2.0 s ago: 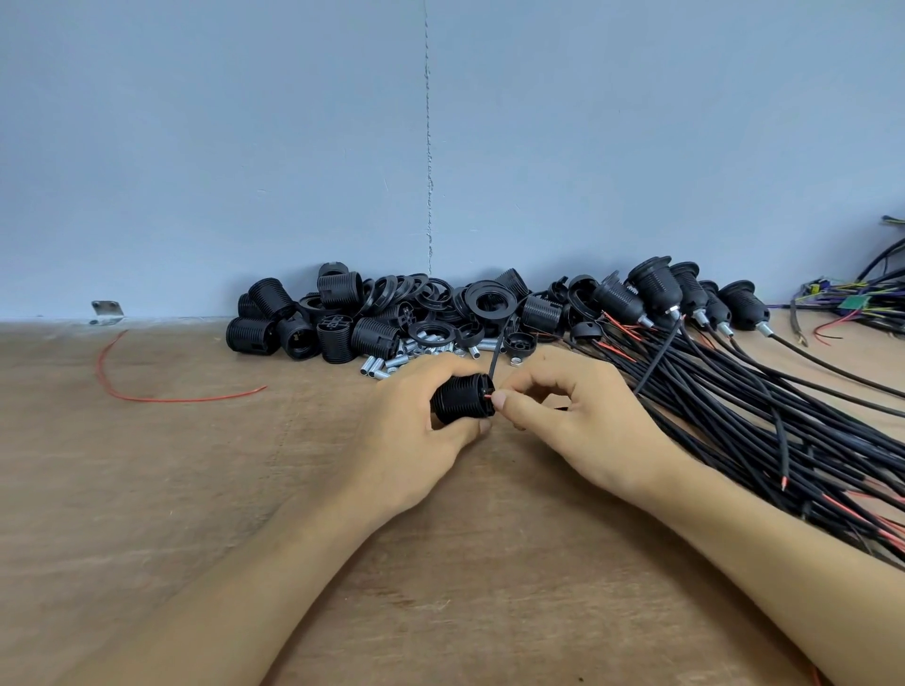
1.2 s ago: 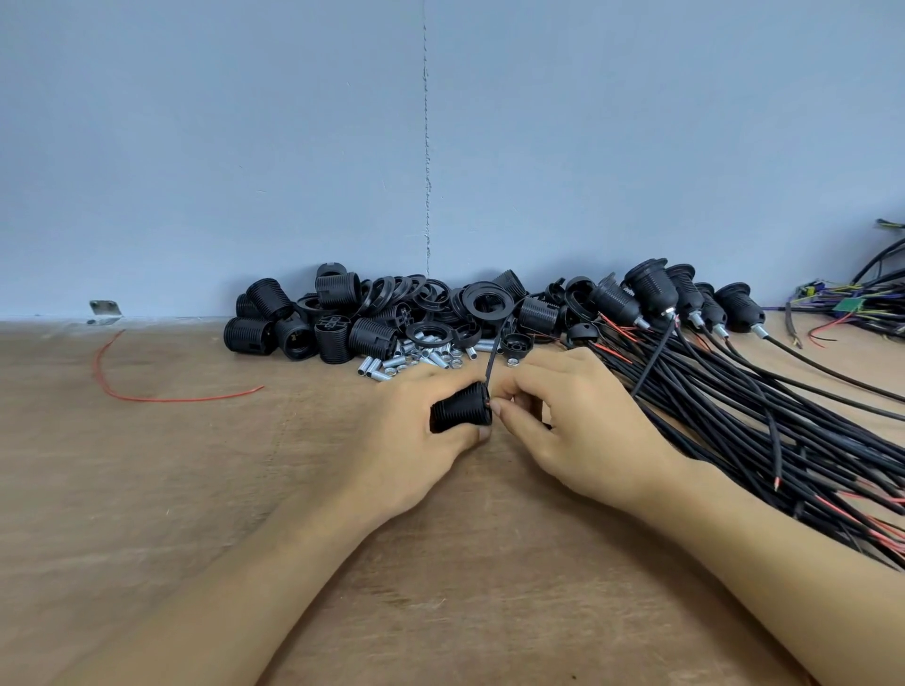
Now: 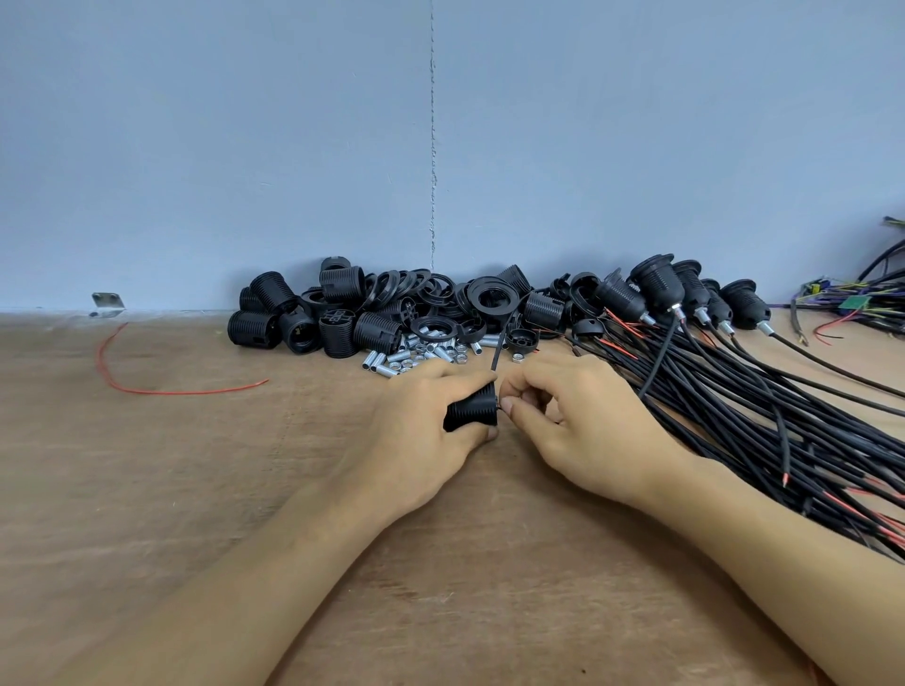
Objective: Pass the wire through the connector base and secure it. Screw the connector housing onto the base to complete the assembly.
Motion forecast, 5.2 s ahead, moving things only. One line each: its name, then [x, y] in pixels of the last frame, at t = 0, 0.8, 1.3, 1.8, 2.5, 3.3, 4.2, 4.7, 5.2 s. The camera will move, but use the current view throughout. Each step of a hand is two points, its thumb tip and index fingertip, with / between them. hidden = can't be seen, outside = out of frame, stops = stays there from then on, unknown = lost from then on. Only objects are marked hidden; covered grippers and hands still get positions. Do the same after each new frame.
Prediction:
black threaded socket housing: [472, 407] [467, 395] [470, 401] [473, 408] [434, 362] [473, 374] [482, 377] [474, 370] [473, 374]
black socket base cap with metal stem: hidden hidden hidden hidden [540, 397] [526, 386] [519, 391] [516, 388] [513, 387]
left hand: [494, 425]/[504, 368] [494, 411]/[484, 383] [499, 418]/[493, 395] [502, 426]/[485, 414] [466, 366]/[440, 345] [479, 397]/[481, 346] [482, 401]/[478, 354] [479, 389]/[469, 328] [491, 387]/[476, 341]
right hand: [507, 401]/[508, 409] [507, 396]/[507, 399] [510, 395]/[512, 405] [508, 398]/[514, 413] [525, 426]/[519, 376] [519, 377]/[525, 411] [513, 380]/[517, 377] [525, 376]/[512, 369] [520, 372]/[511, 373]

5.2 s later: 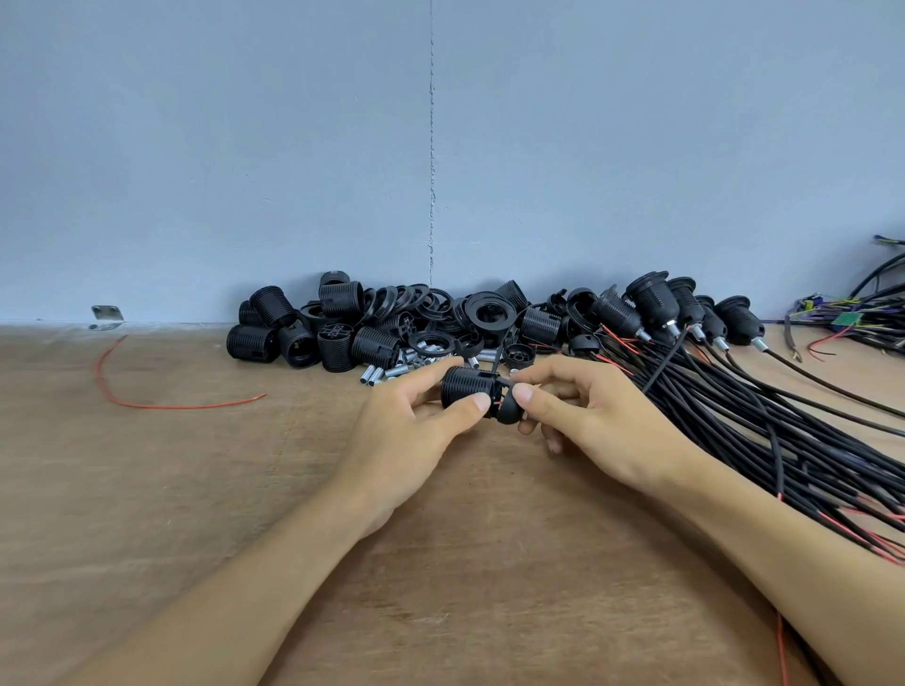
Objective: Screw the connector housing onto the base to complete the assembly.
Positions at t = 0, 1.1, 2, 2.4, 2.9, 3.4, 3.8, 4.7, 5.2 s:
left hand: [487, 404]/[473, 357] [514, 431]/[475, 360] [466, 380]/[465, 371] [469, 364]/[468, 389] [465, 366]/[463, 379] [466, 380]/[467, 371] [467, 374]/[472, 387] [486, 365]/[481, 404] [518, 408]/[477, 399]
right hand: [517, 388]/[508, 389] [494, 411]/[478, 372] [496, 412]/[490, 384] [502, 401]/[499, 392] [508, 397]/[505, 386] [507, 405]/[496, 370] [506, 397]/[494, 382] [494, 412]/[488, 401] [502, 427]/[477, 384]

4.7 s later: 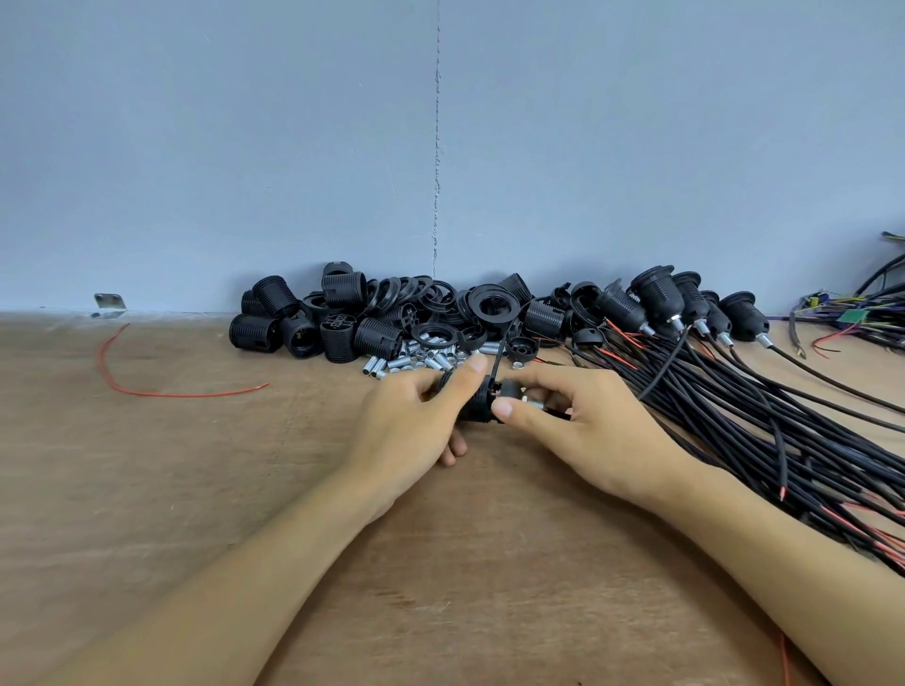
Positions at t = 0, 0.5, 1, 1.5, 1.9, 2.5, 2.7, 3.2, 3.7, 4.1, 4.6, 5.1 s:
black threaded socket housing: [471, 397] [460, 392] [463, 393] [462, 396] [460, 392] [471, 403] [473, 404] [472, 405] [499, 383] [508, 383] stops
black socket base cap with metal stem: [511, 393] [498, 396] [496, 398] [494, 398] [493, 399] [497, 412] [498, 412] [499, 412] [531, 385] [538, 385] stops
black cable with red and black leads: [556, 414] [549, 418] [548, 423] [545, 426] [540, 434] hidden hidden hidden hidden hidden hidden hidden
left hand: [490, 356]/[484, 396] [521, 399]/[481, 390] [510, 395]/[485, 389] [507, 394]/[488, 394] [513, 403]/[481, 384] [513, 424]/[479, 396] [511, 419]/[479, 397] [509, 413]/[483, 393] [518, 406]/[484, 353] [426, 353]/[447, 345] [435, 333]/[435, 334] [430, 322]/[437, 326]
right hand: [497, 403]/[492, 392] [505, 418]/[481, 376] [499, 420]/[485, 391] [493, 420]/[477, 383] [498, 428]/[479, 380] [483, 443]/[449, 365] [484, 445]/[451, 371] [479, 446]/[454, 377] [533, 408]/[505, 353] [536, 407]/[509, 357] stops

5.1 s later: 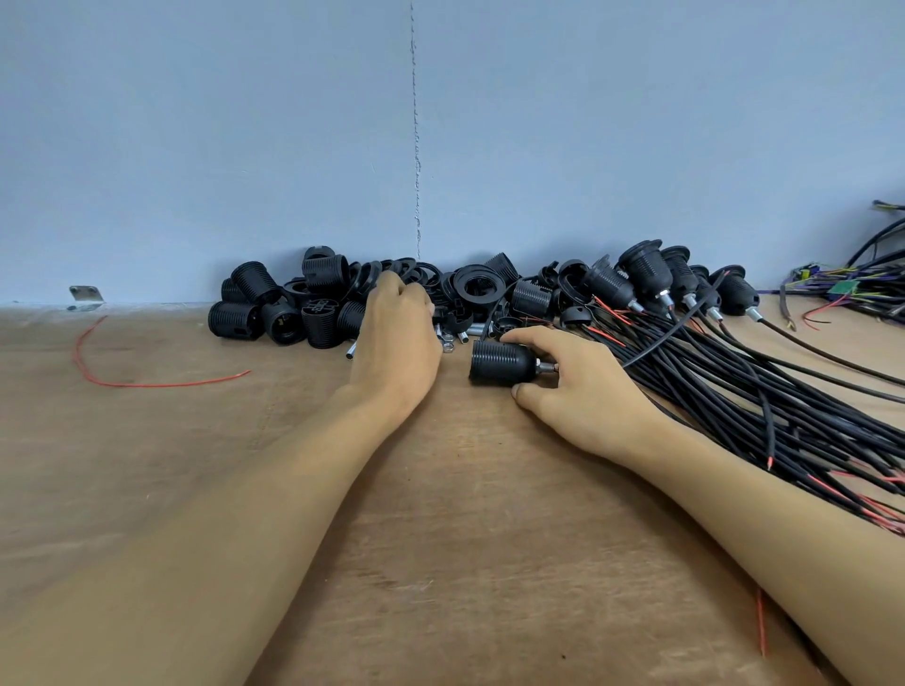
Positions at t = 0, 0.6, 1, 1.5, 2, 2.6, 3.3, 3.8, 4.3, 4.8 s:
left hand: [413, 304]/[421, 308] [445, 327]/[443, 342] [450, 353]/[448, 372] [447, 363]/[478, 350] [452, 346]/[469, 374] [458, 335]/[471, 365] [449, 364]/[466, 327] [446, 359]/[458, 322] [451, 349]/[453, 344] [453, 361]/[483, 335]
right hand: [520, 387]/[498, 337] [510, 388]/[497, 337] [503, 398]/[491, 346] [501, 390]/[490, 345] [505, 371]/[487, 357] [507, 369]/[488, 357] [511, 351]/[489, 348] [505, 364]/[484, 356] stops

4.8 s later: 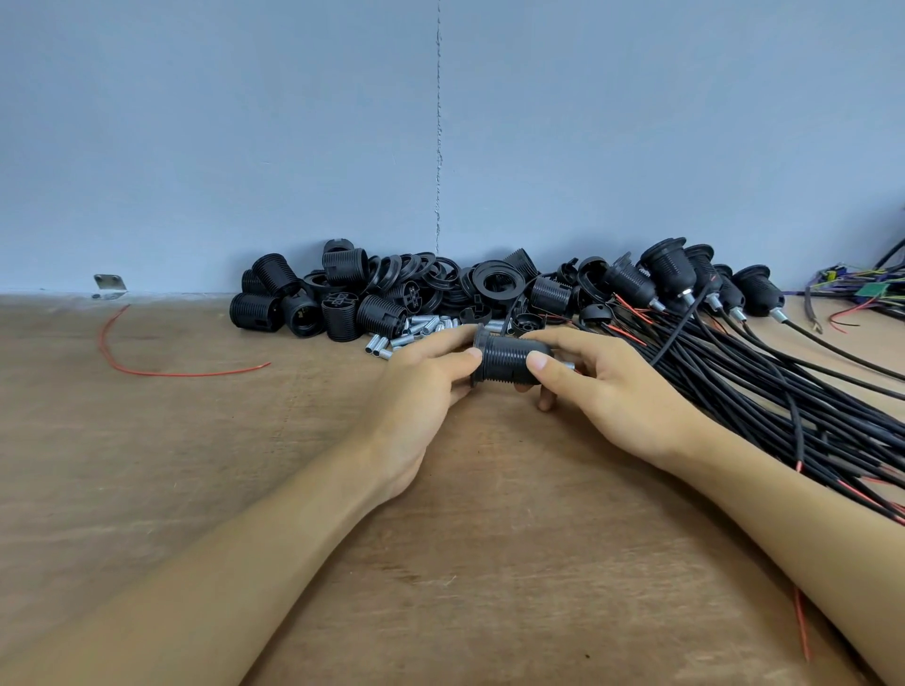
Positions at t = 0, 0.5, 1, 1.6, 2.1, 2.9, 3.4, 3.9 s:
black threaded socket housing: [506, 359] [510, 348] [511, 345] [522, 336] [524, 335] [503, 362] [528, 334] [519, 271]
black socket base cap with metal stem: [542, 358] [545, 351] [548, 346] [555, 338] [557, 338] [535, 363] [558, 339] [554, 286]
black plastic shade ring: [479, 354] [486, 342] [485, 341] [497, 332] [500, 331] [481, 358] [508, 330] [498, 267]
left hand: [475, 356]/[505, 330] [482, 353]/[497, 327] [459, 372]/[488, 354] [457, 322]/[470, 328] [447, 303]/[476, 320] [449, 292]/[476, 317] [453, 305]/[482, 344] [491, 340]/[496, 387]
right hand: [530, 356]/[509, 348] [533, 348]/[511, 342] [536, 345]/[514, 335] [544, 339]/[528, 320] [543, 344]/[531, 315] [525, 371]/[510, 336] [544, 350]/[538, 308] [552, 299]/[535, 254]

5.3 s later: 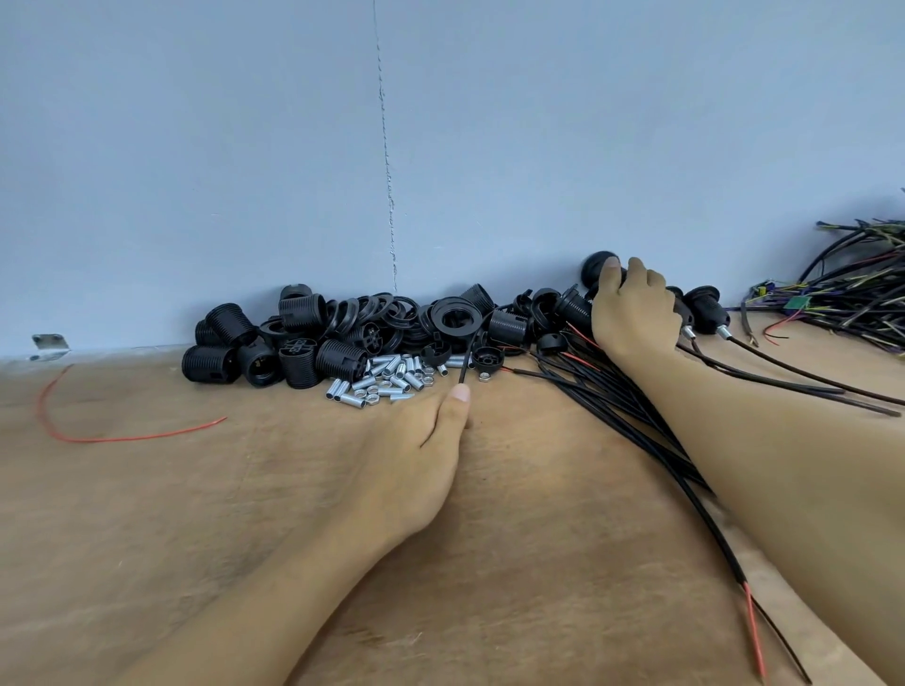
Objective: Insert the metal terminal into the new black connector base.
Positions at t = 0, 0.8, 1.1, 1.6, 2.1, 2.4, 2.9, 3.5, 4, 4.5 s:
black cable with red and black leads: [676, 475] [710, 411] stops
small threaded metal tube: hidden hidden hidden hidden [395, 399] [419, 392] [439, 397] [440, 401] [443, 400] [448, 396]
small metal nut: hidden hidden hidden hidden hidden hidden [416, 385] [428, 398] [437, 402] [438, 400]
left hand: [458, 381]/[470, 433] [465, 427]/[475, 432] [464, 428]/[477, 432] [368, 417]/[385, 394] [371, 401]/[388, 395] [398, 409]/[405, 417] [408, 382]/[420, 373] [426, 386]/[436, 385] [435, 404]/[441, 388] [435, 401]/[439, 389]
right hand: [614, 263]/[630, 265] [497, 334]/[486, 320] [469, 361]/[467, 358] [391, 391]/[393, 375] [398, 397]/[409, 395] [425, 395]/[432, 389] [442, 411]/[449, 402] [442, 412]/[447, 399] [446, 378]/[456, 414] [450, 363]/[456, 413]

